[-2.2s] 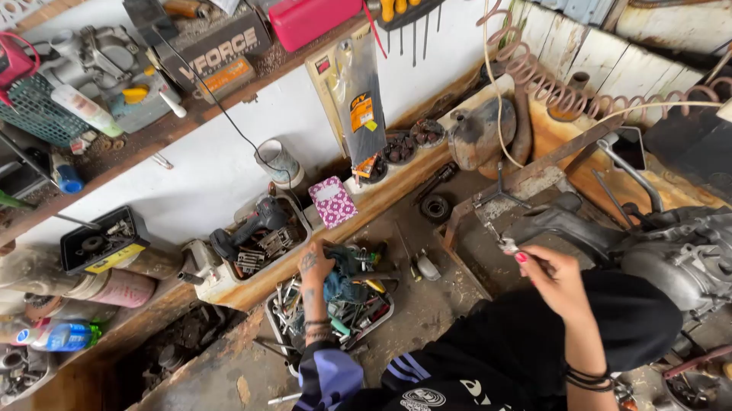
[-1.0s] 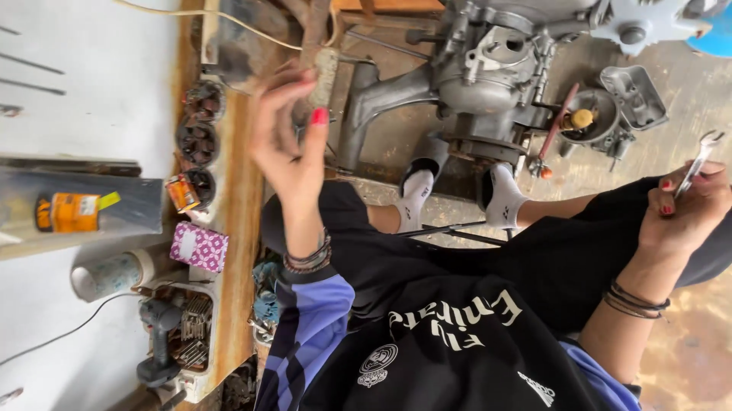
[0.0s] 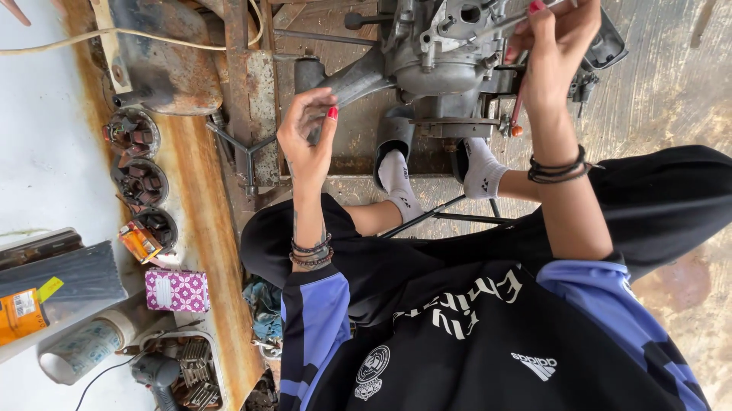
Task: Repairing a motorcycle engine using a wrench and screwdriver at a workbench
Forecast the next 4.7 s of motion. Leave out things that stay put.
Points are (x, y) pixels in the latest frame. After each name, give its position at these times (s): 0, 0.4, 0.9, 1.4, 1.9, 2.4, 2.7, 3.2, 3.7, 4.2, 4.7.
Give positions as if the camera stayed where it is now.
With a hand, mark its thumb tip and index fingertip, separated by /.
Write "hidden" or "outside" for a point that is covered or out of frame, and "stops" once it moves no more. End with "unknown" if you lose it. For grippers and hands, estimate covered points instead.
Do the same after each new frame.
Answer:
silver open-end wrench: (503, 25) (468, 53) (471, 149) (530, 104) (523, 102) (524, 97) stops
left hand: (334, 109)/(330, 93) (329, 114)/(328, 102) (368, 120)/(364, 103) (368, 121)/(368, 108) (371, 125)/(372, 111) (374, 129)/(377, 114) (377, 130)/(378, 115) stops
right hand: (537, 6)/outside (493, 38)/(504, 45) (475, 165)/(473, 152) (513, 124)/(519, 111) (511, 113)/(516, 107) (516, 104)/(528, 104) (519, 103)/(529, 96) (521, 101)/(536, 98) (526, 98)/(536, 101) (524, 100)/(525, 100) (506, 100)/(516, 104)

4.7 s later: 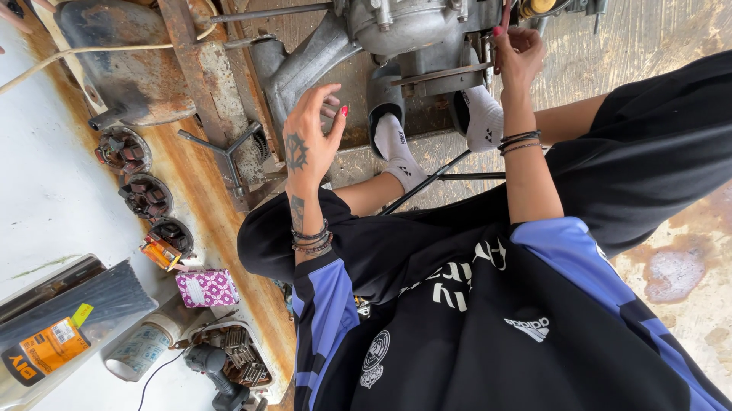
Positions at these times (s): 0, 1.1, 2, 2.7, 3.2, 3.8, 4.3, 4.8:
Y-shaped socket wrench: (226, 152) (226, 152) hidden (240, 138) (392, 128) (472, 100) (469, 83) (469, 86)
left hand: (340, 107)/(341, 89) (340, 111)/(340, 92) (235, 111)/(230, 96) (244, 146)/(238, 147) (380, 141)/(386, 134) (472, 106)/(471, 101) (472, 85)/(472, 83) (471, 90)/(472, 84)
right hand: (495, 29)/(509, 31) (509, 35)/(519, 29) (529, 37)/(543, 33) (571, 57)/(576, 48) (479, 129)/(483, 103) (477, 112)/(476, 92) (477, 87)/(478, 66) (478, 95)/(476, 66)

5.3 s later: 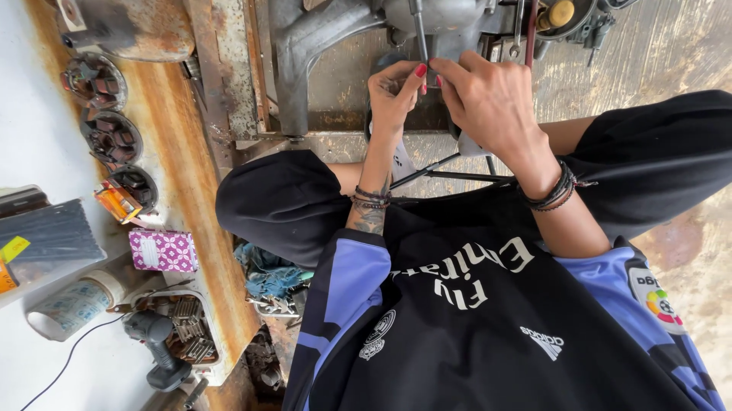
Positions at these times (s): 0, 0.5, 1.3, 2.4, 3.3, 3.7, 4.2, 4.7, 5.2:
Y-shaped socket wrench: (426, 66) (422, 69) (424, 65) (420, 50) (425, 64) (413, 64) (420, 55) stops
left hand: (422, 68)/(429, 79) (417, 68)/(427, 82) (422, 61)/(429, 64) (416, 55)/(405, 84) (418, 86)/(418, 94) (413, 79)/(406, 89) (411, 61)/(415, 85) (408, 56)/(398, 102) (408, 59)/(397, 103)
right hand: (443, 75)/(436, 63) (437, 77)/(431, 69) (430, 73)/(431, 67) (431, 57)/(435, 77) (443, 71)/(447, 77) (429, 72)/(430, 74) (432, 68)/(439, 75) (436, 70)/(437, 74) (434, 63)/(445, 73)

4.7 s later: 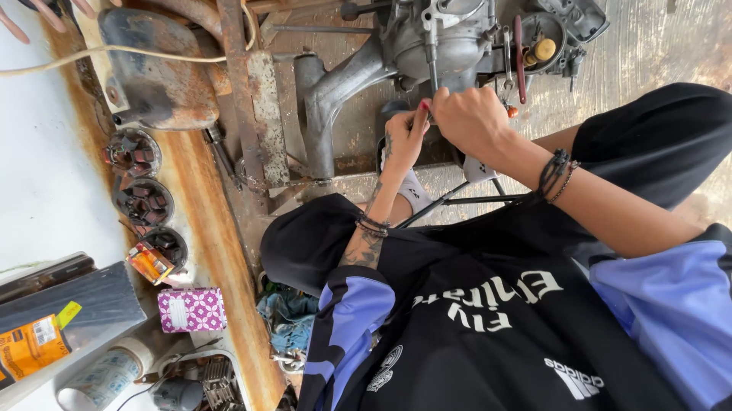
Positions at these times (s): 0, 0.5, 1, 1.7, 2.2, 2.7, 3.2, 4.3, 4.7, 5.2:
Y-shaped socket wrench: (435, 97) (436, 96) (437, 94) (436, 96) (436, 107) (440, 109) (435, 112) (434, 107) (444, 104) (433, 114)
left hand: (425, 101)/(419, 140) (426, 103)/(419, 141) (429, 104)/(420, 140) (422, 111)/(418, 142) (438, 121)/(421, 138) (435, 120)/(426, 137) (439, 126)/(437, 130) (434, 116)/(427, 133) (453, 110)/(440, 132) (446, 101)/(441, 135)
right hand: (450, 109)/(452, 112) (447, 104)/(458, 111) (438, 103)/(459, 109) (441, 103)/(456, 111) (468, 88)/(467, 123) (466, 89)/(471, 129) (482, 105)/(470, 131) (459, 104)/(454, 135) (409, 115)/(428, 132) (472, 137)/(466, 91)

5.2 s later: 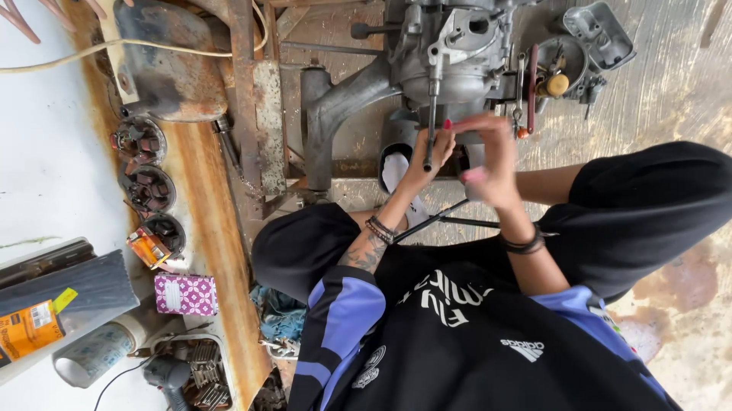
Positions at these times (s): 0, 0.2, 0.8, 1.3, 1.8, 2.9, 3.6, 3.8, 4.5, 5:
left hand: (445, 123)/(437, 156) (451, 118)/(441, 153) (455, 128)/(427, 130) (416, 150)/(418, 147) (398, 148)/(401, 144) (396, 150)/(387, 147) (399, 152)/(396, 153) (409, 156)/(404, 156) (316, 104)/(299, 90) (350, 119)/(371, 120)
right hand: (458, 175)/(460, 124) (483, 154)/(468, 146) (439, 147)/(420, 164) (445, 149)/(433, 158) (443, 146)/(447, 145) (451, 169)/(419, 148) (433, 130)/(418, 109) (435, 136)/(409, 115) (421, 138)/(411, 129) (421, 134)/(413, 139)

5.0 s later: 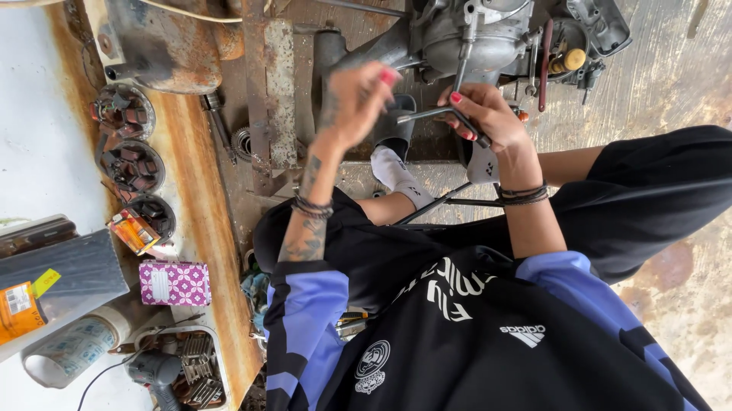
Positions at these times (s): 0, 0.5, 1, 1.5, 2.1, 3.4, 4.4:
left hand: (388, 78)/(399, 86) (423, 118)/(419, 113) (430, 127)/(427, 129) (422, 136)/(421, 117) (419, 94)/(427, 87) (441, 125)/(445, 110) (439, 133)/(436, 110)
right hand: (452, 102)/(443, 107) (468, 105)/(447, 99) (449, 111)/(446, 102) (481, 99)/(456, 96) (455, 94)/(449, 99) (455, 101)/(457, 94) (455, 99)/(450, 107)

